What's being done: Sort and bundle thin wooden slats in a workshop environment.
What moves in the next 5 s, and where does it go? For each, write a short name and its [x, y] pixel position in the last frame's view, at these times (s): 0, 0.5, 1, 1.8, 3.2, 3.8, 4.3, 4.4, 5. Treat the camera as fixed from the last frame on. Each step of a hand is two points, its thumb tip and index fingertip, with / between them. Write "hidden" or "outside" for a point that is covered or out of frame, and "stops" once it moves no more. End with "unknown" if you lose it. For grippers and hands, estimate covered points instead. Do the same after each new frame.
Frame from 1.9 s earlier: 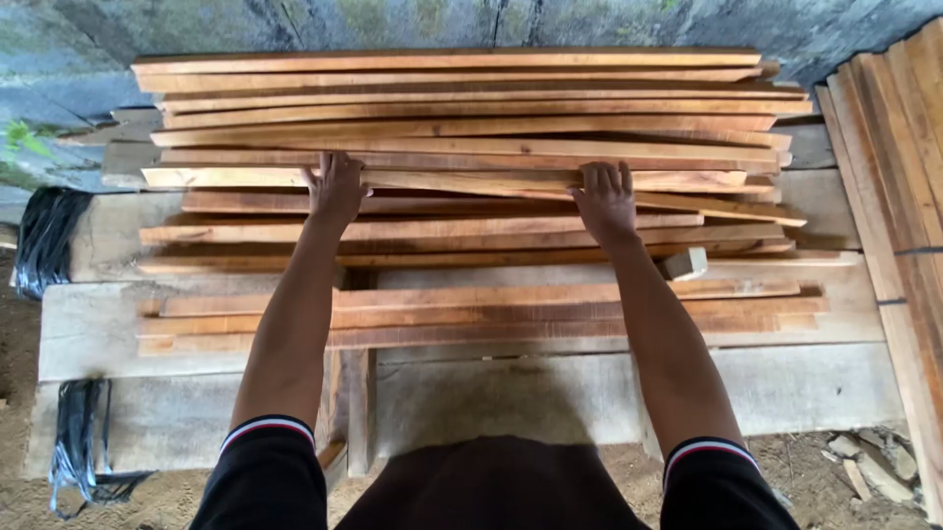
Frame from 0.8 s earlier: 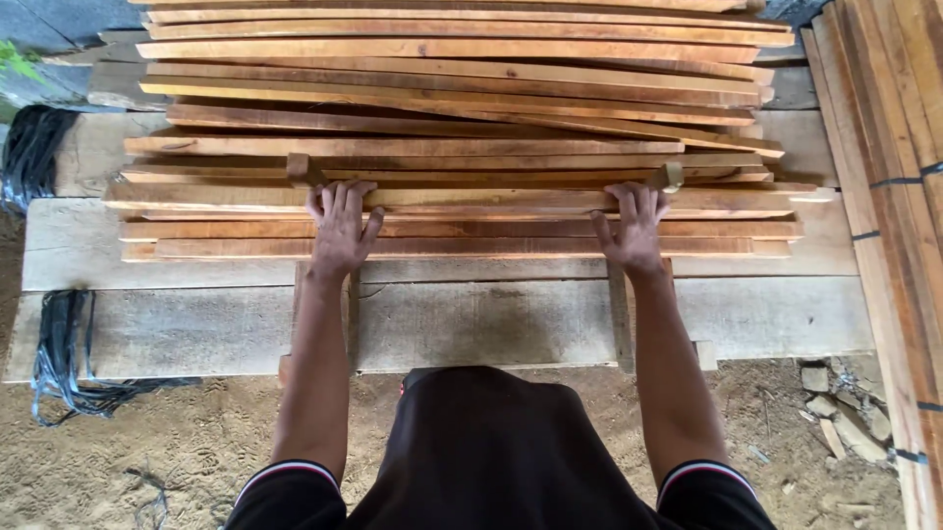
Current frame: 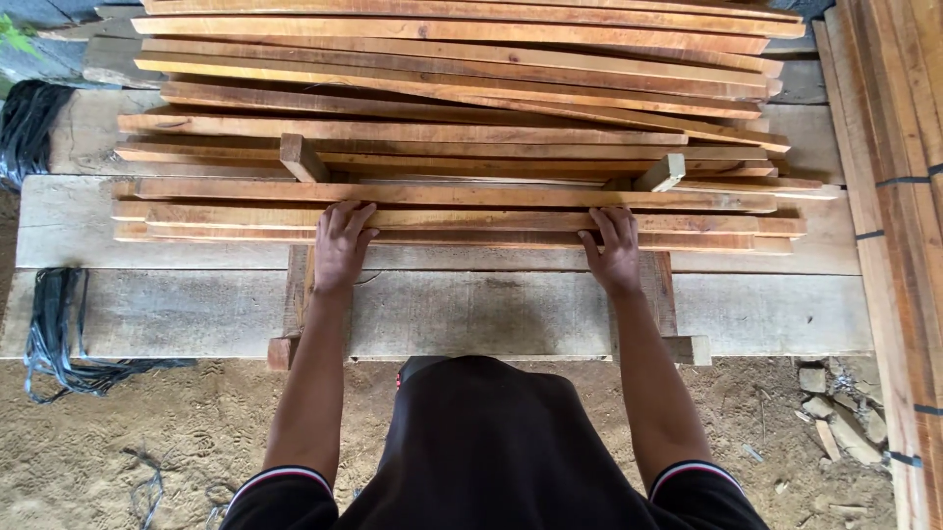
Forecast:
left hand: [380, 230]/[376, 205] [378, 226]/[360, 203] [383, 226]/[359, 202] [374, 232]/[356, 215] [384, 224]/[375, 197] [378, 229]/[368, 206] [395, 196]/[381, 181] [389, 189]/[378, 191] [381, 186]/[374, 199]
right hand: [580, 230]/[589, 210] [577, 227]/[588, 211] [569, 231]/[591, 209] [578, 252]/[591, 229] [560, 229]/[576, 207] [568, 232]/[582, 210] [547, 215]/[556, 183] [552, 192]/[558, 197] [550, 187]/[568, 207]

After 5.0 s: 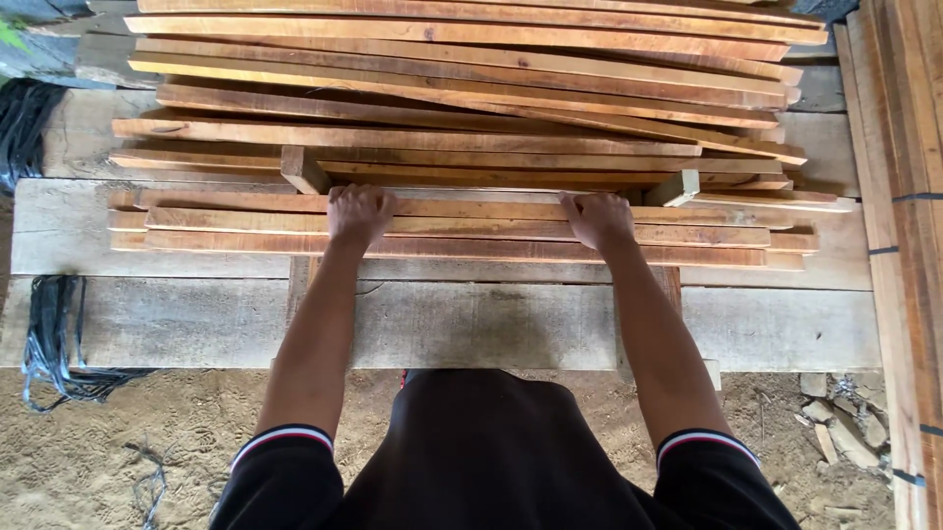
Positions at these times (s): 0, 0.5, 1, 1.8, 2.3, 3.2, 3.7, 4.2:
left hand: [387, 196]/[379, 209] [385, 196]/[390, 190] [389, 195]/[390, 206] [387, 190]/[390, 199] [388, 191]/[390, 198] [385, 153]/[391, 156] [380, 113]/[377, 79] [394, 110]/[376, 76]
right hand: [560, 200]/[578, 219] [570, 204]/[579, 226] [583, 200]/[582, 202] [571, 194]/[581, 206] [572, 195]/[580, 202] [581, 159]/[588, 161] [570, 119]/[574, 90] [552, 108]/[570, 85]

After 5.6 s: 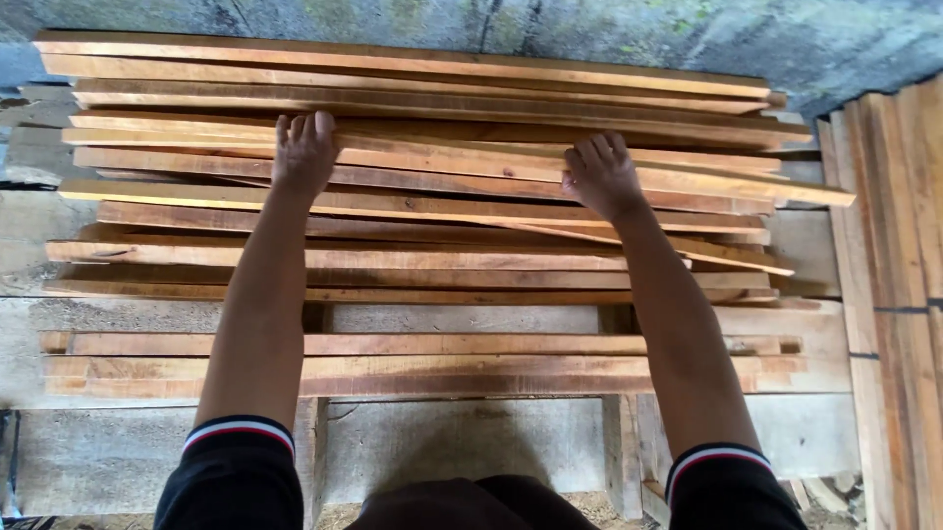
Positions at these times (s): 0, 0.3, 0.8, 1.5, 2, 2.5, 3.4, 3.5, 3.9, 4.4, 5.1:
long pale wooden slat: [471, 159] [455, 177] [461, 274] [472, 407] [465, 420] [461, 419] [461, 419] [463, 416] [471, 417] stops
left hand: [336, 143]/[326, 129] [341, 170]/[333, 134] [332, 261]/[317, 238] [362, 402]/[338, 376] [361, 415]/[342, 393] [363, 416]/[348, 391] [373, 412]/[359, 385] [375, 411]/[359, 383] [382, 411]/[360, 383] [382, 397]/[361, 363] [368, 397]/[360, 379]
right hand: [570, 166]/[572, 157] [584, 208]/[586, 195] [607, 285]/[614, 269] [599, 399]/[608, 377] [567, 418]/[572, 401] [565, 415]/[570, 401] [552, 415]/[574, 381] [551, 415]/[575, 377] [554, 414]/[577, 371] [560, 412]/[580, 366] [590, 406]/[601, 394]

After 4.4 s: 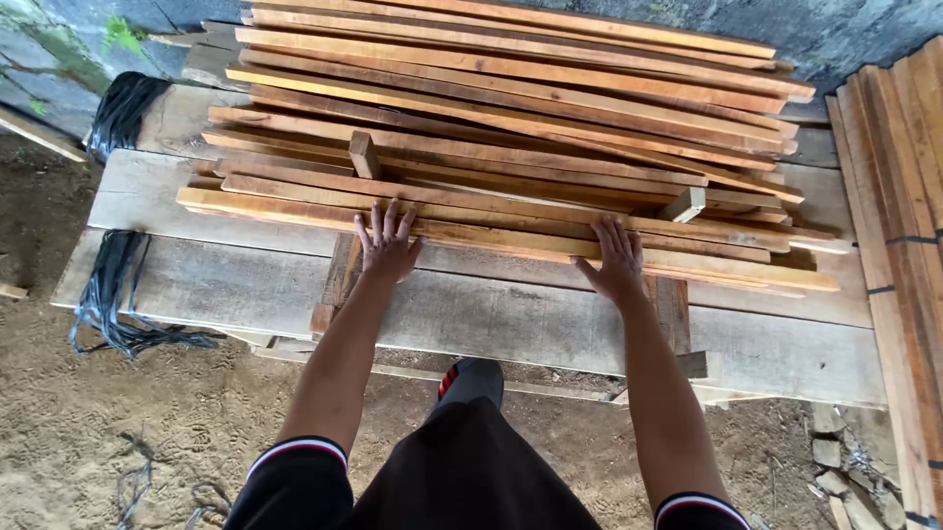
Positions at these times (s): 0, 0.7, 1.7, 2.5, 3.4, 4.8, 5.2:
long pale wooden slat: [498, 241] [495, 241] [486, 242] [486, 235] stops
left hand: [425, 237]/[413, 207] [413, 241]/[411, 213] [407, 243]/[409, 223] [449, 252]/[449, 186] [437, 246]/[452, 184] [399, 239]/[417, 179] [398, 239]/[416, 177]
right hand: [572, 261]/[592, 221] [599, 268]/[608, 244] [603, 267]/[614, 239] [551, 257]/[566, 198] [567, 268]/[569, 203] [593, 264]/[592, 203] [595, 264]/[591, 204]

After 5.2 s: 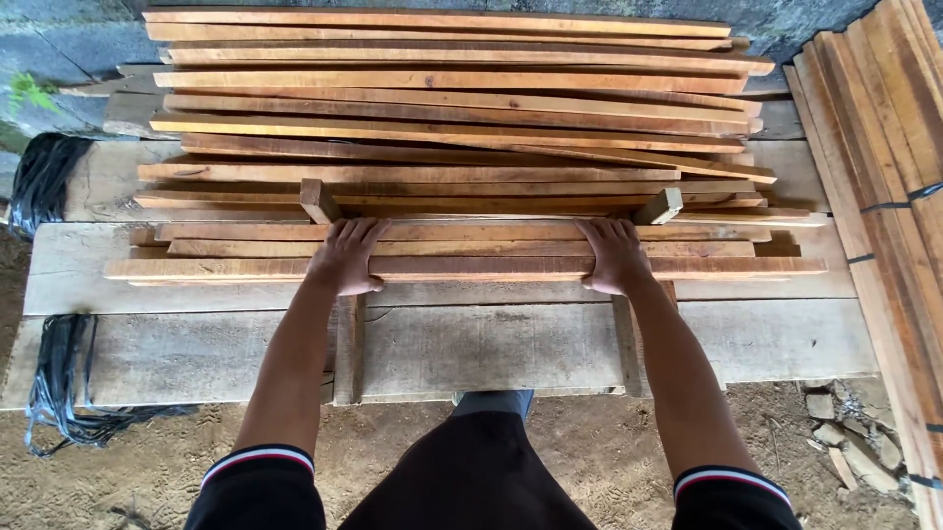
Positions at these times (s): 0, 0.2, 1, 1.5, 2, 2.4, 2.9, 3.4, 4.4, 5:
left hand: [379, 288]/[389, 221] [380, 289]/[389, 221] [381, 290]/[389, 222] [381, 291]/[388, 224] [378, 293]/[388, 225] [379, 291]/[388, 225] [379, 291]/[388, 224] [380, 292]/[389, 226] [439, 284]/[446, 216] [576, 293]/[582, 232]
right hand: [588, 284]/[576, 223] [589, 285]/[576, 223] [588, 284]/[577, 224] [588, 285]/[577, 225] [589, 286]/[578, 226] [589, 286]/[577, 226] [589, 287]/[576, 226] [590, 289]/[578, 228] [590, 284]/[583, 226] [611, 292]/[605, 235]

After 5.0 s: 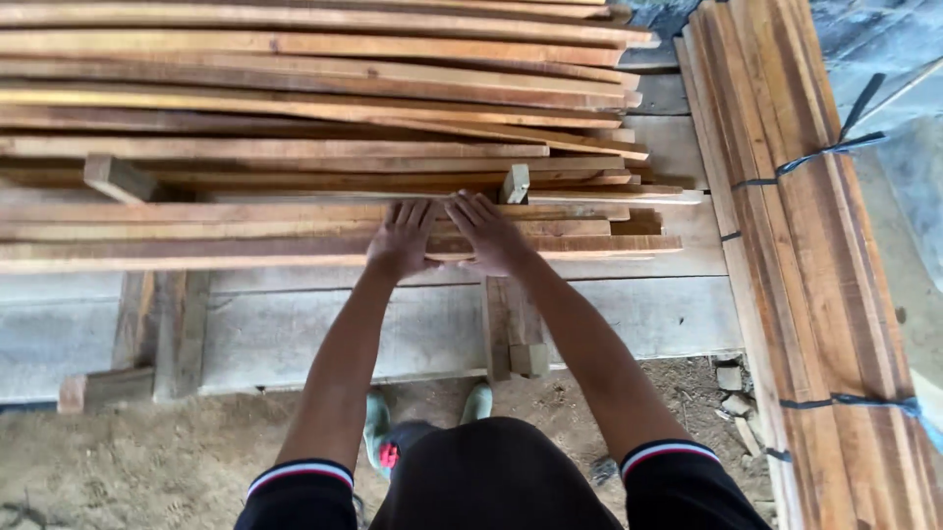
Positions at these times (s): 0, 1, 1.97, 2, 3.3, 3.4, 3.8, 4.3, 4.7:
long pale wooden slat: [299, 252] [323, 251] [327, 248] [327, 248] [325, 246] [319, 244] stops
left hand: [434, 268]/[436, 204] [475, 260]/[462, 198] [472, 265]/[462, 198] [472, 266]/[462, 199] [475, 266]/[466, 200] [468, 262]/[464, 199] [304, 267]/[288, 193] [297, 264]/[274, 193] [298, 266]/[277, 198]
right hand: [460, 267]/[446, 207] [556, 257]/[570, 196] [556, 261]/[565, 200] [557, 261]/[565, 200] [480, 272]/[469, 196] [477, 269]/[465, 195] [477, 262]/[464, 197] [467, 261]/[462, 194] [351, 265]/[345, 194]

